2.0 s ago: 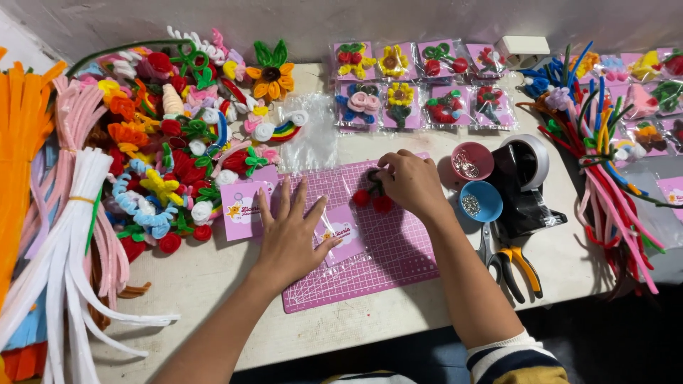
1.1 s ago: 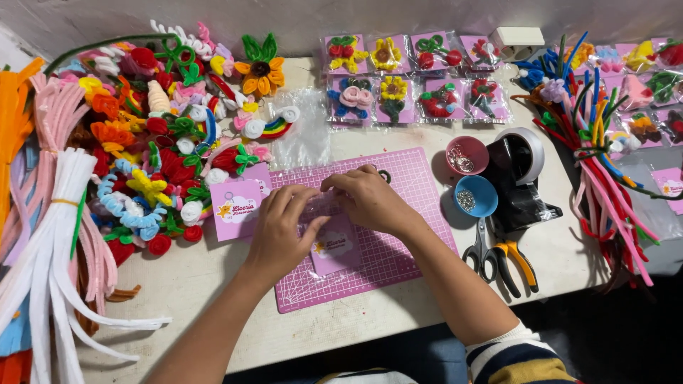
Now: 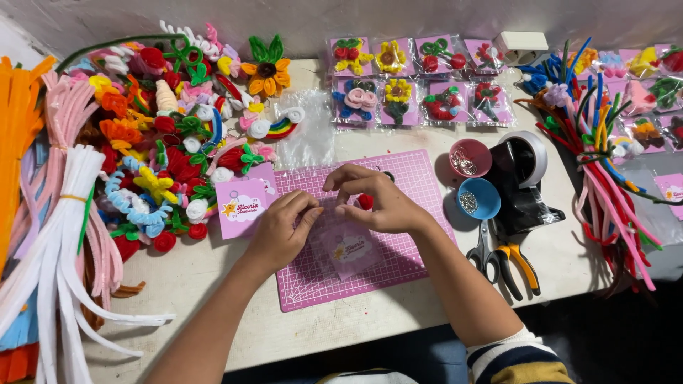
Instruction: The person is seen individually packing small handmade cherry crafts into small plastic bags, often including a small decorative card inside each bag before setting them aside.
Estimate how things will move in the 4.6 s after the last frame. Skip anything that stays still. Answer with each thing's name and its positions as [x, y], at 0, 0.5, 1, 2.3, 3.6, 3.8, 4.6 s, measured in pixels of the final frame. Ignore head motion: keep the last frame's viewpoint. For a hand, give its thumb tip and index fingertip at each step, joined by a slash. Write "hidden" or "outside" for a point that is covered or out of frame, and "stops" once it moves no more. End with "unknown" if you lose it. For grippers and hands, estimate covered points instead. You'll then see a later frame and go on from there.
red pipe-cleaner cherry keychain: [369, 196] [369, 196] [369, 196] [371, 197] [333, 203] stops
left hand: [321, 207]/[319, 215] [318, 208]/[316, 221] [316, 208]/[316, 213] [320, 207]/[327, 212] [325, 214]/[338, 218] stops
right hand: [334, 208]/[340, 213] [335, 206]/[345, 212] [380, 182]/[375, 161] [379, 182]/[378, 170] [352, 179]/[342, 180] [354, 177]/[345, 184] [335, 196]/[333, 186]

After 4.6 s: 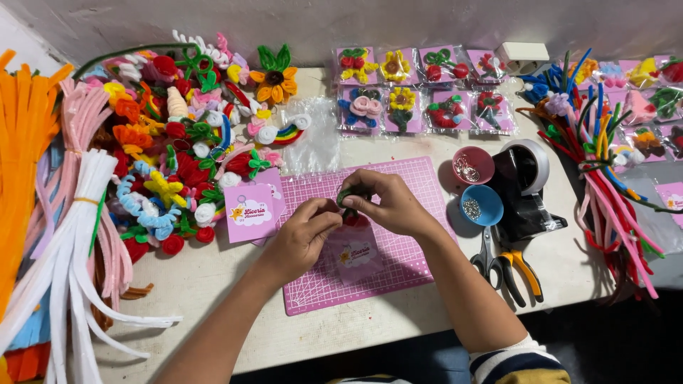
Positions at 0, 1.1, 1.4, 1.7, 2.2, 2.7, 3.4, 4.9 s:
red pipe-cleaner cherry keychain: [352, 207] [339, 198] [335, 210] [338, 206] [334, 210] [335, 209] [333, 216] [314, 197]
clear plastic bag with pink card: [355, 251] [330, 224] [331, 223] [331, 220] [331, 219] [329, 219] [329, 213] [317, 190]
left hand: [334, 223]/[344, 225] [332, 230]/[325, 193] [336, 231]/[331, 190] [328, 210]/[332, 186] [332, 219]/[328, 187] [332, 219]/[328, 188] [334, 220]/[331, 185] [323, 207]/[309, 178]
right hand: [340, 201]/[339, 191] [352, 187]/[349, 176] [349, 194]/[342, 190] [348, 197]/[345, 176] [346, 194]/[344, 184] [353, 186]/[348, 180] [342, 197]/[342, 192] [326, 205]/[329, 182]

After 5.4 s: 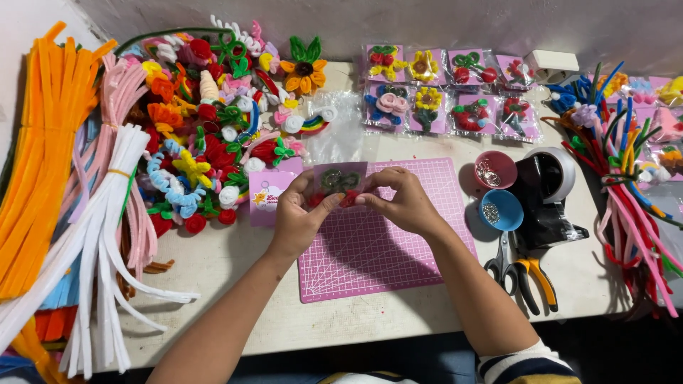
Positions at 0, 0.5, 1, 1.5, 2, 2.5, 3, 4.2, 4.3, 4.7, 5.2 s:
red pipe-cleaner cherry keychain: [336, 189] [337, 188] [347, 187] [347, 198] hidden hidden hidden hidden hidden hidden [340, 189]
left hand: [342, 195]/[332, 172] [343, 197]/[333, 173] [345, 197]/[342, 181] [335, 188]/[331, 179] [326, 182]/[328, 177] [330, 182]/[324, 183] [327, 181]/[312, 183] [317, 178]/[305, 183] [319, 179]/[307, 183] [318, 178]/[304, 179] [324, 180]/[308, 168]
right hand: [356, 199]/[359, 194] [350, 206]/[355, 190] [364, 179]/[366, 173] [368, 174]/[364, 175] [371, 171]/[365, 170] [373, 171]/[369, 178] [364, 176]/[364, 172] [371, 174]/[379, 150] [370, 174]/[379, 150] [353, 190]/[357, 170] [362, 179]/[367, 178]

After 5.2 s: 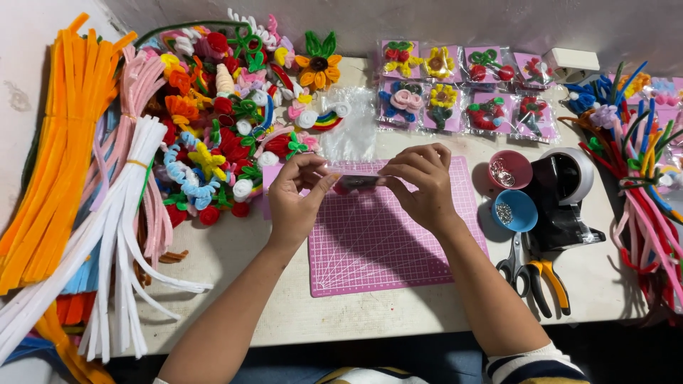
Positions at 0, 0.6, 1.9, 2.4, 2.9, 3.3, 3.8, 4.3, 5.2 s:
red pipe-cleaner cherry keychain: [353, 186] [353, 205] hidden hidden hidden [393, 201] [395, 202] stops
clear plastic bag with pink card: [354, 180] [354, 201] [360, 196] [357, 199] [360, 198] [364, 200] stops
left hand: [338, 176]/[323, 163] [339, 177]/[341, 172] [351, 201]/[359, 202] [357, 196]/[365, 195] [357, 199]/[363, 190] [361, 199]/[364, 195] [363, 198]/[363, 192] [364, 199]/[366, 191] [362, 197]/[368, 189]
right hand: [376, 176]/[381, 175] [371, 185]/[371, 174] [381, 199]/[364, 184] [371, 199]/[361, 186] [378, 197]/[367, 192] [637, 177]/[624, 171] [597, 209]/[591, 213] [591, 224]/[604, 208] [582, 239]/[591, 230]

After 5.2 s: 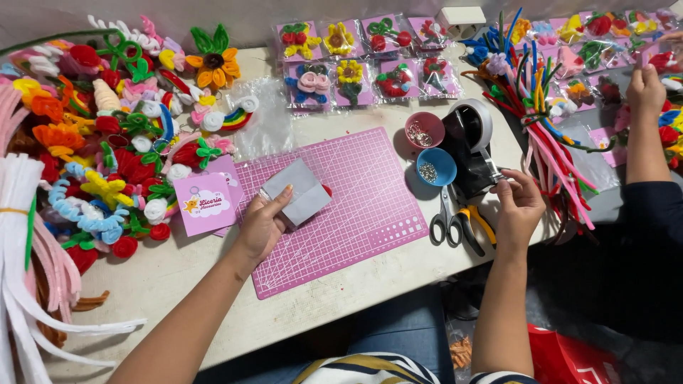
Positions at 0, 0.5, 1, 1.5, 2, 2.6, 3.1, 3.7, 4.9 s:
clear plastic bag with pink card: [296, 193] [296, 193] [294, 194] [297, 195] [298, 195] [300, 195] [300, 195] [274, 186] [274, 180]
left hand: [292, 189]/[297, 179] [290, 190]/[295, 179] [289, 191]/[294, 180] [293, 192]/[299, 180] [293, 190]/[302, 191] [294, 191]/[303, 189] [296, 190]/[301, 185] [283, 196]/[288, 185] [283, 191]/[283, 166]
right hand: [499, 180]/[504, 170] [496, 181]/[497, 177] [497, 183]/[498, 180] [496, 186]/[494, 177] [497, 186]/[498, 169] [500, 184]/[515, 164] [506, 194]/[535, 172] [295, 179]/[293, 139] [300, 187]/[309, 138]

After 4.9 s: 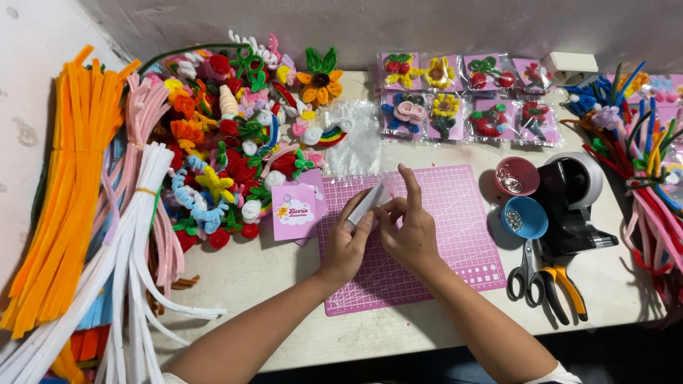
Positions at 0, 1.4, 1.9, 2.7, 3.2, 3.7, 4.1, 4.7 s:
clear plastic bag with pink card: [367, 204] [365, 205] [361, 200] [488, 112] stops
left hand: [368, 214]/[370, 189] [350, 213]/[361, 202] [337, 210]/[349, 181] [404, 262]/[410, 235] [387, 242]/[382, 208] [391, 239]/[385, 204] [382, 230]/[378, 202] [360, 207]/[353, 178]
right hand: [382, 212]/[405, 168] [380, 211]/[384, 189] [367, 216]/[364, 200] [485, 122]/[503, 111] [399, 186]/[402, 169] [400, 194]/[404, 172] [395, 184]/[392, 168] [387, 184]/[382, 178]

